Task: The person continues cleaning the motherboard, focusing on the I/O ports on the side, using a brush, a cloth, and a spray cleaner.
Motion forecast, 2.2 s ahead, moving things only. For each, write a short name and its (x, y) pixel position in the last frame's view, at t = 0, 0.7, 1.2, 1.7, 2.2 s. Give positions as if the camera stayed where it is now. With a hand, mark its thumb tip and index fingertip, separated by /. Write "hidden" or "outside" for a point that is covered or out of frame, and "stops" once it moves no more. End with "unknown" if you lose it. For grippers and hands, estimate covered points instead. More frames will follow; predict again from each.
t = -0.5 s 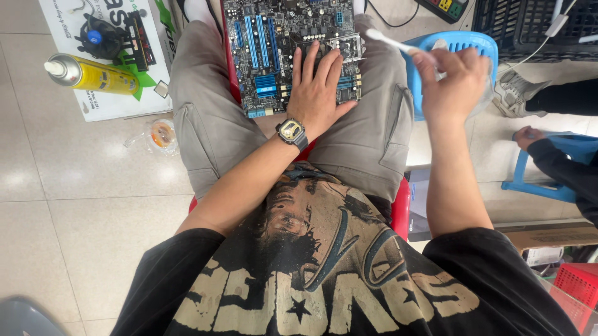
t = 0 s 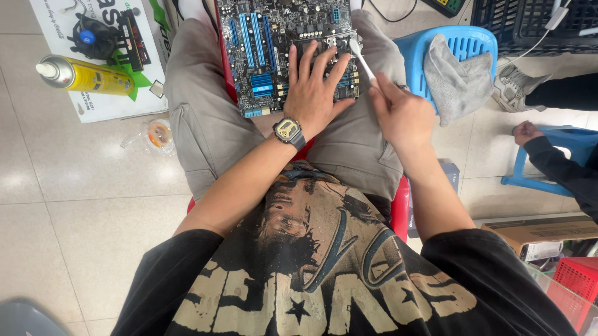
white toothbrush: (372, 79) (363, 64) (373, 73) (378, 81) (364, 55)
right hand: (374, 90)/(377, 75) (365, 80)/(368, 57) (374, 89)/(375, 68) (380, 81)/(375, 67) (367, 70)/(368, 50)

